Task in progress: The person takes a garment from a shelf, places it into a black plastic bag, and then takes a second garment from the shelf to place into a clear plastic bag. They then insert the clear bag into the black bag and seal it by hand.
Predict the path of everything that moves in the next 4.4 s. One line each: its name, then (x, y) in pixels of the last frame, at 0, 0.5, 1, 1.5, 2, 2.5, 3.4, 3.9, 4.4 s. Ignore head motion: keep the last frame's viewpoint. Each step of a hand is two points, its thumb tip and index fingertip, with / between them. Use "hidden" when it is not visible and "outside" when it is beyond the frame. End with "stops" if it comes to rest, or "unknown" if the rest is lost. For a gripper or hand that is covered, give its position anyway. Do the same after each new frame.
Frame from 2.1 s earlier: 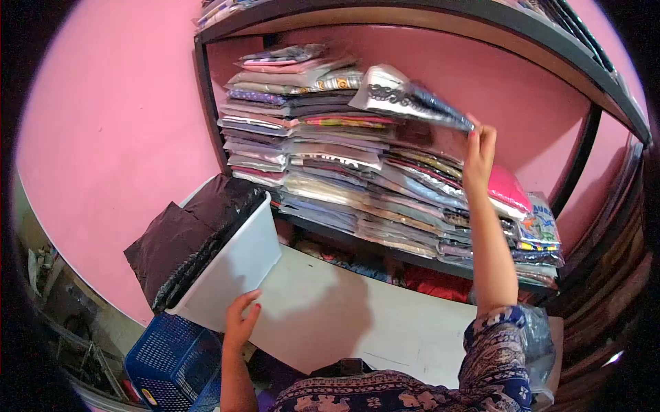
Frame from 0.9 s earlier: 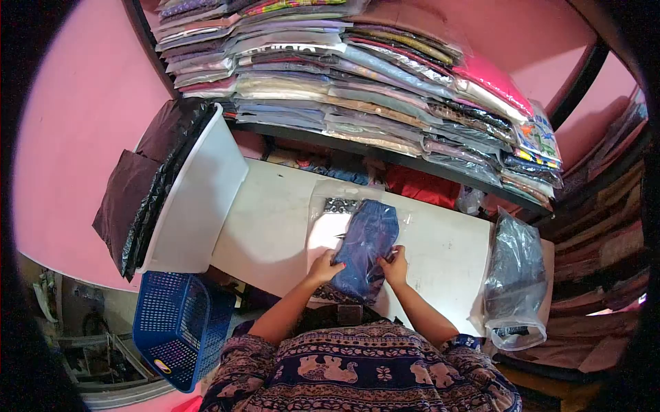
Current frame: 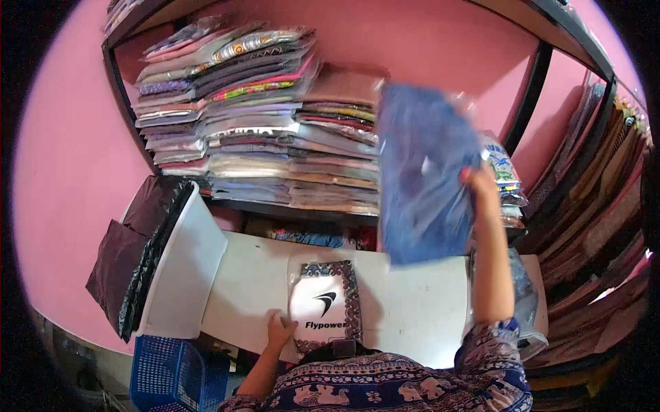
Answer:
blue garment in clear plastic: (426, 175) (431, 108) (434, 119) stops
white Flypower garment in clear plastic: (324, 307) (324, 307) (325, 304) (324, 313) (328, 313) (354, 317) (422, 320) (415, 317) (417, 316)
black plastic mailer bag: hidden hidden hidden hidden hidden hidden hidden (516, 351) (559, 341)
left hand: (295, 324)/(280, 312) (298, 325)/(280, 311) (302, 329)/(291, 331) (298, 344)/(289, 344) (309, 359)/(299, 351) (359, 361)/(352, 344) (422, 358)/(416, 343) (428, 358)/(417, 342) (540, 349)/(549, 321)
right hand: (463, 172)/(463, 157) (419, 123)/(422, 117) (353, 328)/(355, 308) (379, 358)/(383, 345) (441, 377)/(442, 371) (510, 343)/(514, 336) (504, 326)/(503, 324) (525, 342)/(525, 342) (567, 324)/(565, 326)

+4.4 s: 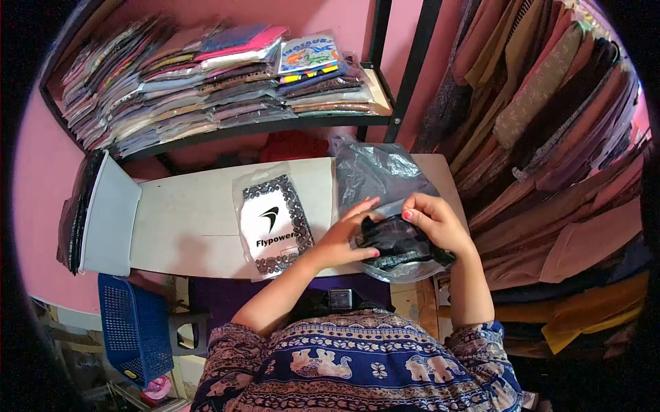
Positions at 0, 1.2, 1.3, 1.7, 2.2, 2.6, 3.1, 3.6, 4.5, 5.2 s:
white Flypower garment in clear plastic: (272, 220) (272, 220) (272, 220) (275, 222) (253, 221) (265, 231) (265, 223) (229, 143) (258, 182) (268, 198)
black plastic mailer bag: (400, 242) (188, 226) (198, 230) (189, 223) (190, 229) stops
left hand: (375, 252)/(379, 209) (201, 269)/(194, 248) (207, 265)/(197, 246) (192, 249)/(175, 240) (207, 238)/(201, 226) (232, 241)/(226, 244) (244, 185)/(243, 188) (186, 162)/(186, 160) (231, 212)/(229, 216) (251, 231)/(251, 235)
right hand: (403, 213)/(408, 219) (244, 230)/(230, 228) (248, 232)/(235, 228) (291, 226)/(306, 210) (263, 249)/(274, 255) (293, 211)/(297, 206) (287, 177)/(287, 177) (269, 131)/(270, 131) (292, 191)/(295, 198) (283, 237)/(276, 226)

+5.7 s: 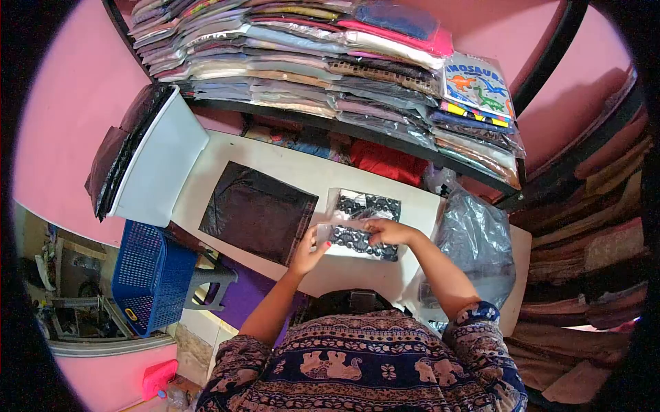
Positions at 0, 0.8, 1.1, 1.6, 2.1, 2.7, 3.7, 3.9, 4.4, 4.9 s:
white Flypower garment in clear plastic: (363, 225) (364, 220) (366, 219) (364, 222) (362, 216) (359, 242) (361, 249) (360, 247) (350, 250) (352, 243)
left hand: (329, 245)/(322, 226) (355, 240)/(357, 218) (355, 238)/(356, 217) (352, 252)/(351, 218) (334, 233)/(335, 220) (321, 215)/(326, 220) (343, 237)/(337, 224) (333, 263)/(321, 253) (334, 240)/(341, 244) (279, 232)/(276, 226)
right hand: (368, 242)/(361, 233) (387, 217)/(401, 215) (377, 243)/(400, 224) (381, 233)/(385, 223) (370, 240)/(371, 221) (386, 231)/(385, 220) (364, 246)/(355, 209) (363, 236)/(370, 215) (362, 277)/(348, 233) (365, 257)/(357, 217)

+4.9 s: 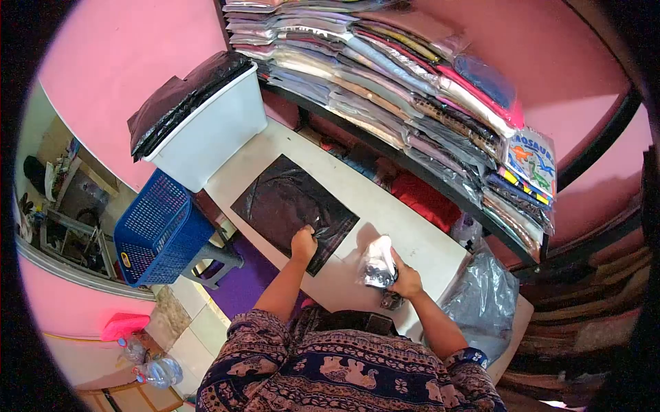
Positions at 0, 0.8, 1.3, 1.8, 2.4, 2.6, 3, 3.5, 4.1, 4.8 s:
white Flypower garment in clear plastic: (381, 270) (353, 264) (349, 270) (348, 276) (349, 280) (347, 266) hidden hidden hidden hidden
black plastic mailer bag: (295, 213) (312, 222) (327, 211) (325, 215) (329, 224) (342, 224) (368, 238) (362, 250) stops
left hand: (312, 238)/(311, 231) (322, 245)/(323, 240) (336, 246)/(337, 240) (328, 267)/(323, 253) (320, 278)/(320, 273) (313, 267)/(315, 259) (318, 201)/(324, 198) (306, 296)/(306, 290) (367, 233)/(365, 213) (367, 233)/(366, 213)
right hand: (387, 286)/(394, 247) (360, 275)/(363, 240) (343, 271)/(360, 259) (369, 253)/(374, 255) (381, 259)/(379, 254) (391, 258)/(388, 253) (442, 213)/(441, 210) (404, 317)/(406, 311) (370, 236)/(376, 218) (371, 235)/(377, 217)

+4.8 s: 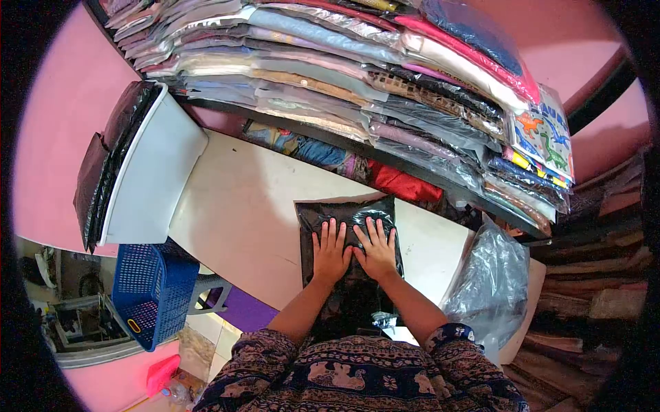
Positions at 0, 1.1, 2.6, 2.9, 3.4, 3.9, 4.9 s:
black plastic mailer bag: (351, 261) (345, 257) (351, 268) (351, 270) (351, 253) (351, 252) (346, 248)
left hand: (350, 247)/(343, 224) (321, 221)/(308, 202) (309, 336)/(318, 322) (310, 328)/(312, 320) (297, 280)/(297, 278) (309, 280)/(299, 269) (308, 282)/(315, 261)
right hand: (355, 249)/(357, 227) (363, 217)/(372, 197) (408, 314)/(397, 311) (401, 309)/(400, 306) (405, 269)/(406, 271) (403, 270)/(406, 270) (389, 286)/(390, 269)

